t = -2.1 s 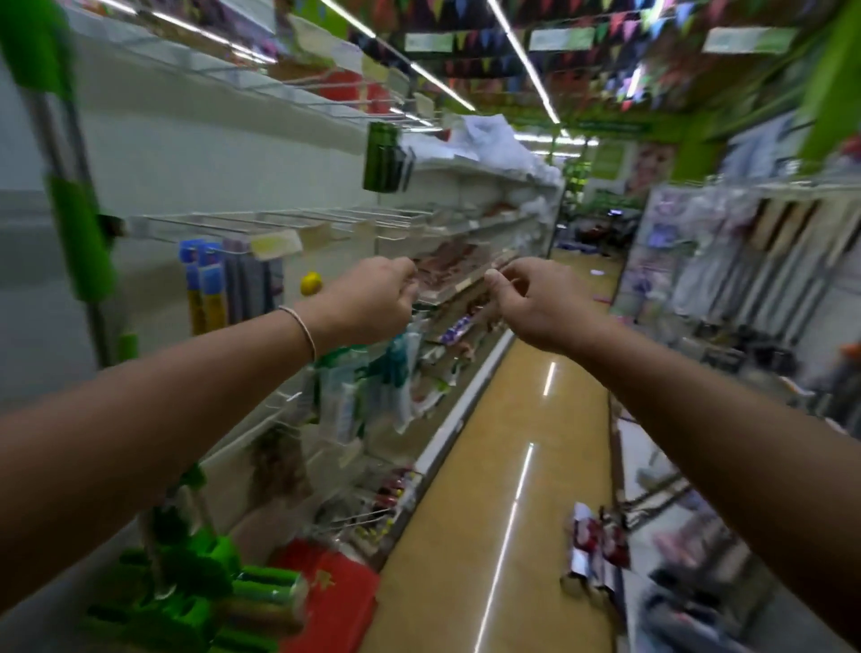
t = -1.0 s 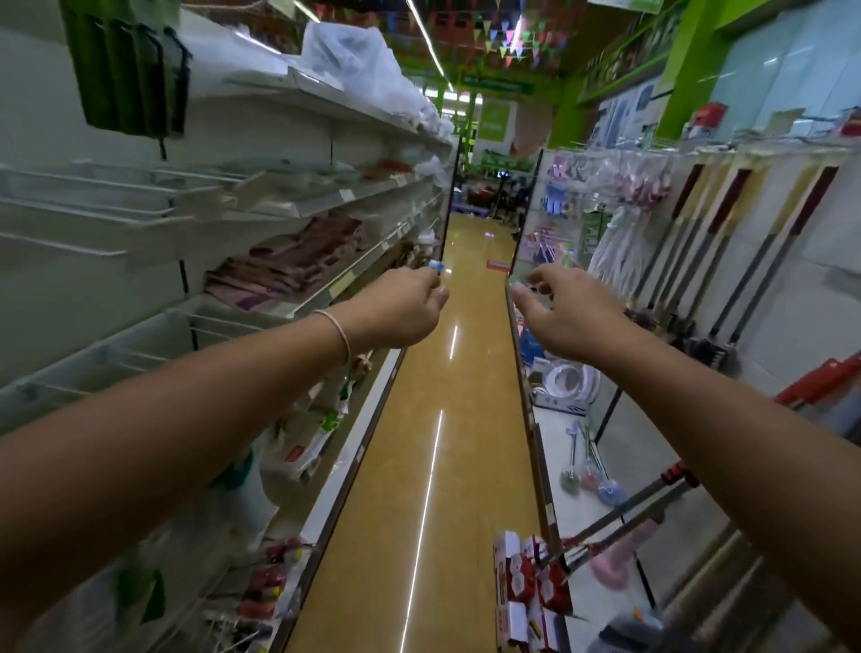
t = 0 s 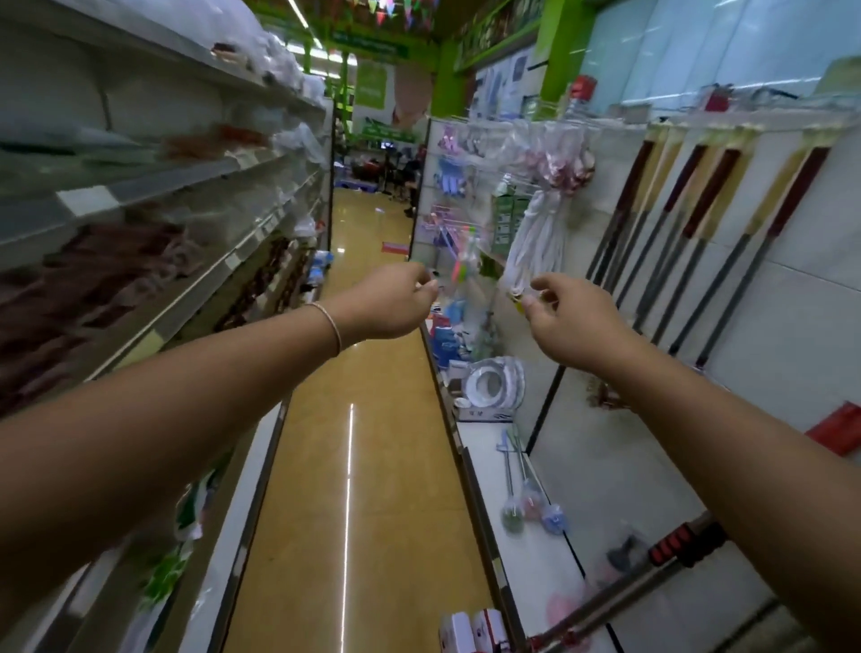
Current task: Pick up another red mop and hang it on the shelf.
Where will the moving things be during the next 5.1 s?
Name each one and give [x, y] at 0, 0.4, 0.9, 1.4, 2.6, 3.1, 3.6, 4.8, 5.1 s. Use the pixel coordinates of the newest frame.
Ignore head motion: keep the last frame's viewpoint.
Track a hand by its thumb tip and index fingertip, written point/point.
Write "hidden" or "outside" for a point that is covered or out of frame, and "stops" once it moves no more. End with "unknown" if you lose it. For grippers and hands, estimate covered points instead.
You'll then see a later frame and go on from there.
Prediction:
red mop with red-ribbed black grip: [674, 544] [674, 544] [674, 544] [674, 544] [665, 545] [634, 558] [591, 566] hidden hidden
left hand: [440, 277]/[433, 284] [496, 291]/[486, 304] [579, 282]/[575, 289] [654, 367]/[657, 371] [662, 502]/[668, 503] [659, 532]/[669, 538] [614, 544]/[616, 541] unknown
right hand: [523, 295]/[532, 280] [567, 303]/[577, 300] [626, 303]/[632, 302] [715, 388]/[728, 397] [716, 491]/[714, 503] [687, 491]/[691, 510] [642, 500]/[645, 517] unknown

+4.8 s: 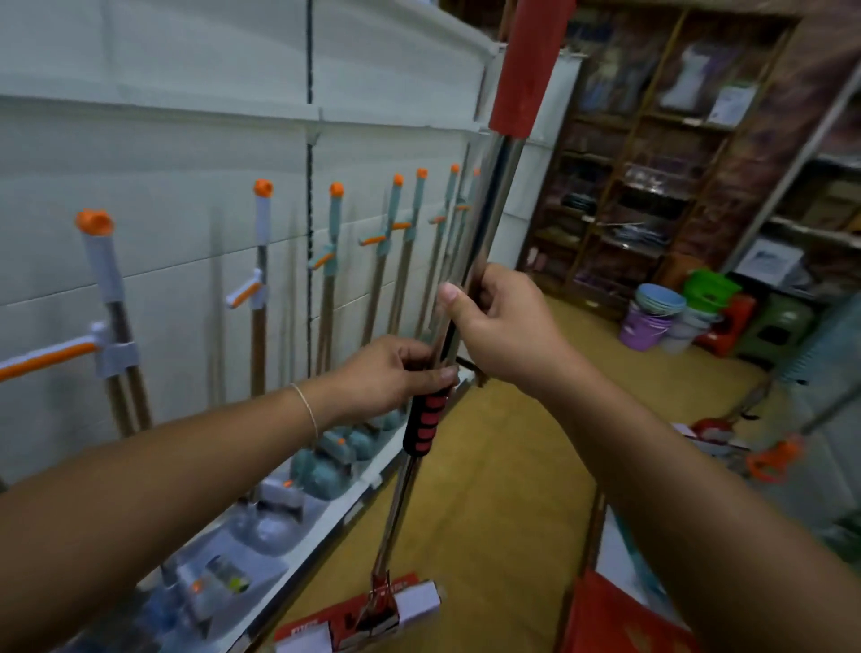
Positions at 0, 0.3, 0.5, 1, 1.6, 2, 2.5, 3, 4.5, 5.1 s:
red mop with red-ribbed black grip: [424, 420] [494, 354] [520, 327] [576, 285] [627, 267] [651, 258] [680, 232] [713, 236] [780, 205] [788, 201]
left hand: [455, 370]/[448, 379] [521, 311]/[512, 320] [545, 287]/[535, 300] [605, 245]/[602, 256] [654, 240]/[654, 244] [679, 231]/[674, 238] [709, 208]/[708, 210] [744, 219]/[745, 221] outside/[860, 174] outside
right hand: [441, 281]/[455, 303] [517, 235]/[515, 247] [540, 221]/[537, 224] [611, 187]/[613, 193] [666, 178]/[665, 194] [688, 180]/[694, 196] [721, 163]/[721, 173] [769, 159]/[771, 169] outside outside

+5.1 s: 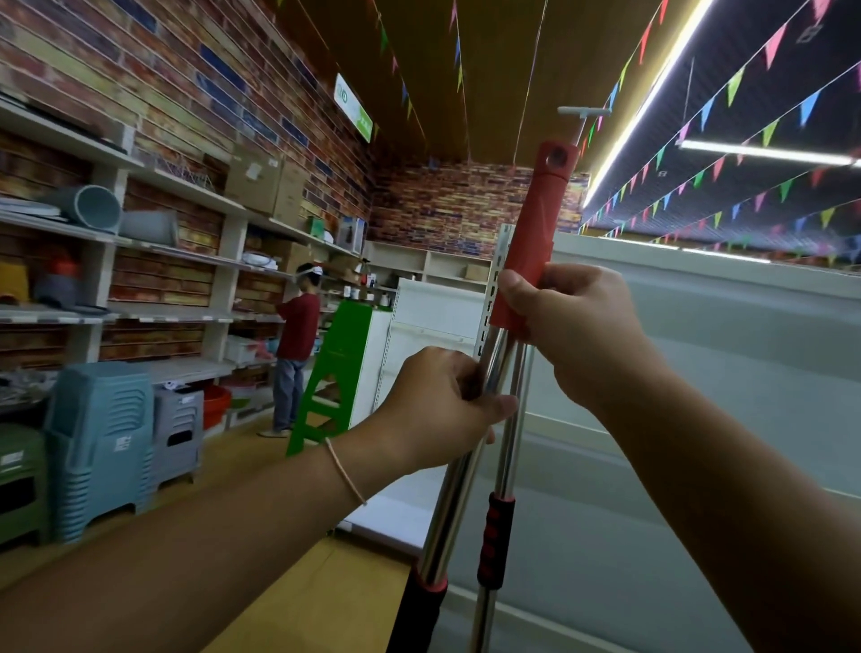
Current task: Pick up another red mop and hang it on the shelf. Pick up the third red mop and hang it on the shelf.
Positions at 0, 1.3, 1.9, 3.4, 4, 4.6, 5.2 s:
red mop with red-ribbed black grip: [417, 613] [498, 540] [498, 530] [527, 593] hidden hidden hidden
left hand: [513, 395]/[500, 403] [532, 389]/[518, 404] [524, 384]/[509, 397] outside unknown
right hand: [498, 267]/[500, 284] [516, 307]/[539, 305] [511, 308]/[535, 309] outside unknown

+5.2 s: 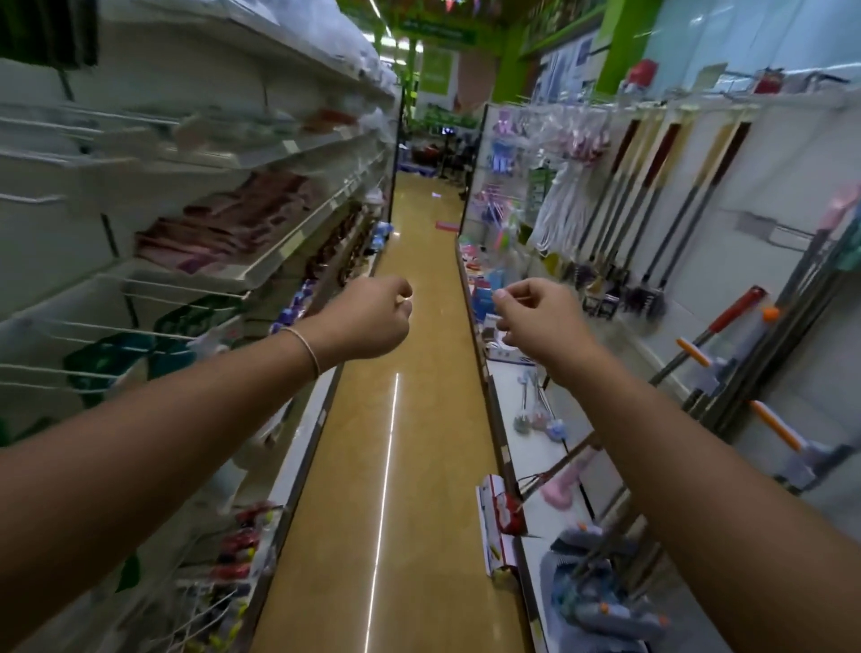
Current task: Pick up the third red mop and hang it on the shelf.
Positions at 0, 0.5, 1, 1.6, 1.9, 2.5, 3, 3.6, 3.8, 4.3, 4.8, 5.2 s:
red mop with plain black grip: [596, 439] [596, 439] [596, 439] [596, 439] [596, 439] [596, 439] [642, 438] [609, 429] [605, 431] [592, 427] [566, 425] [575, 428]
left hand: [413, 297]/[410, 286] [457, 229]/[455, 223] [469, 216]/[471, 215] [558, 245]/[562, 247] [594, 258]/[598, 259] [629, 309]/[642, 307] [642, 337]/[655, 337] [645, 351]/[650, 355] [643, 357]/[647, 361] [618, 353]/[619, 349] [581, 342]/[581, 343] [587, 321]/[590, 339]
right hand: [496, 290]/[494, 300] [518, 230]/[518, 235] [526, 220]/[527, 224] [603, 258]/[601, 263] [634, 272]/[631, 275] [656, 324]/[659, 332] [684, 341]/[708, 354] [660, 326]/[661, 331] [658, 328]/[658, 334] [636, 321]/[636, 330] [593, 311]/[595, 318] [613, 302]/[618, 302]

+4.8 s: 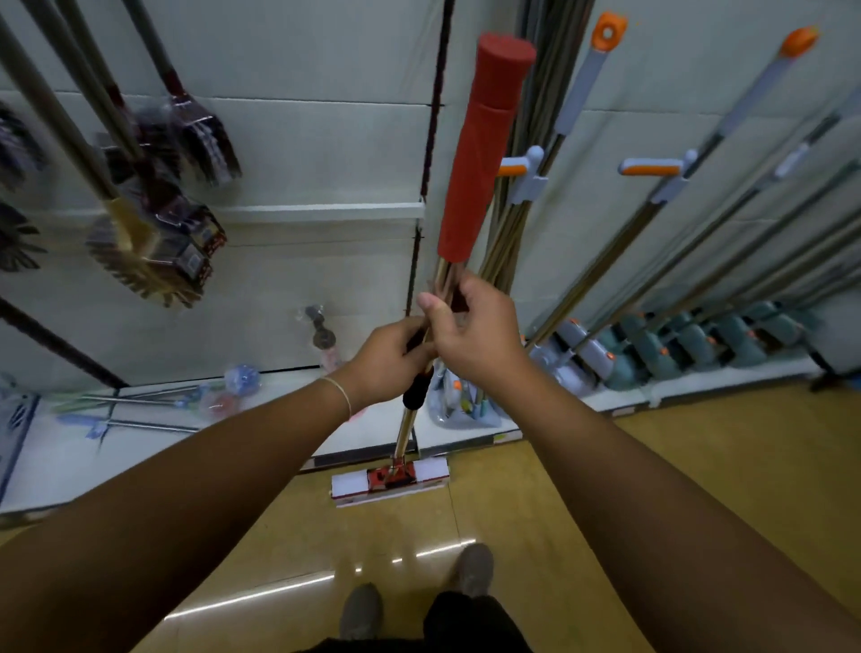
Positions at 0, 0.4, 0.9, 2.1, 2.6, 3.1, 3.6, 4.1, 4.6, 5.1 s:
red mop with plain black grip: [417, 388] [511, 390] [796, 434] outside outside outside outside outside outside outside
left hand: [437, 341]/[443, 342] [634, 338]/[587, 338] outside outside outside outside outside outside outside outside
right hand: [423, 292]/[429, 293] [641, 258]/[643, 248] outside outside outside outside outside outside outside unknown

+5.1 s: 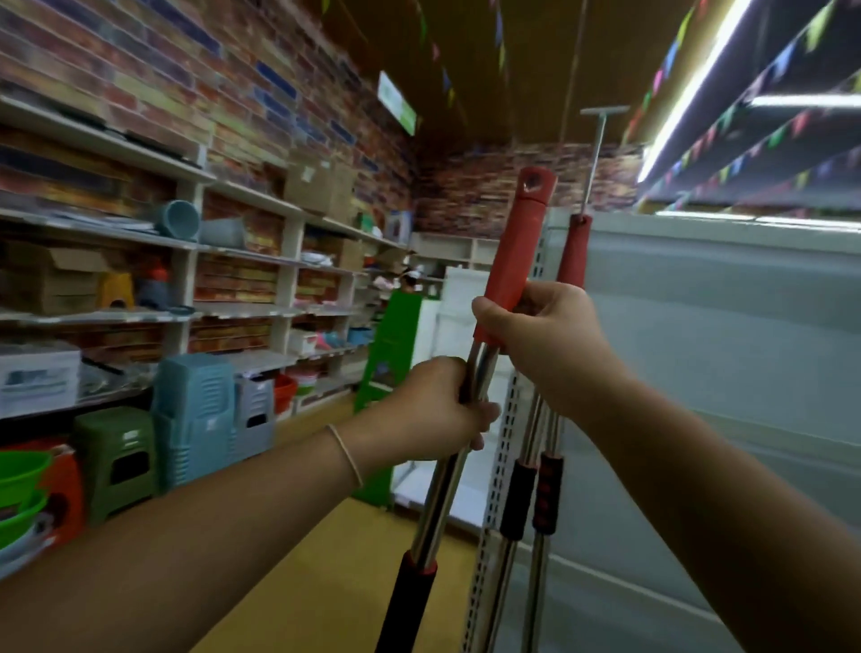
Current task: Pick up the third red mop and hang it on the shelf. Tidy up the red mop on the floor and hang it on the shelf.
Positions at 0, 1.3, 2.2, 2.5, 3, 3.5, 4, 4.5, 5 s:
red mop with red-ribbed black grip: [518, 499] [518, 499] [518, 499] [518, 499] [518, 499] [518, 499] [518, 499] [511, 523] [506, 569]
red mop with plain black grip: [406, 606] [477, 537] [511, 511] [505, 500] [503, 497] [504, 498] [496, 494] [484, 502] [473, 545]
red mop with red-ribbed black grip: [548, 494] [548, 494] [548, 494] [548, 494] [548, 494] [548, 494] [548, 494] [550, 515] [543, 569]
left hand: [496, 403]/[486, 402] [550, 367]/[548, 373] [569, 354]/[559, 359] [562, 355]/[556, 361] [531, 435]/[521, 430] [494, 570]/[472, 543] outside/[443, 644] outside outside
right hand: [473, 294]/[481, 307] [539, 281]/[549, 285] [548, 291]/[565, 289] [548, 292]/[566, 292] [536, 374]/[542, 403] [524, 533]/[530, 537] outside outside outside

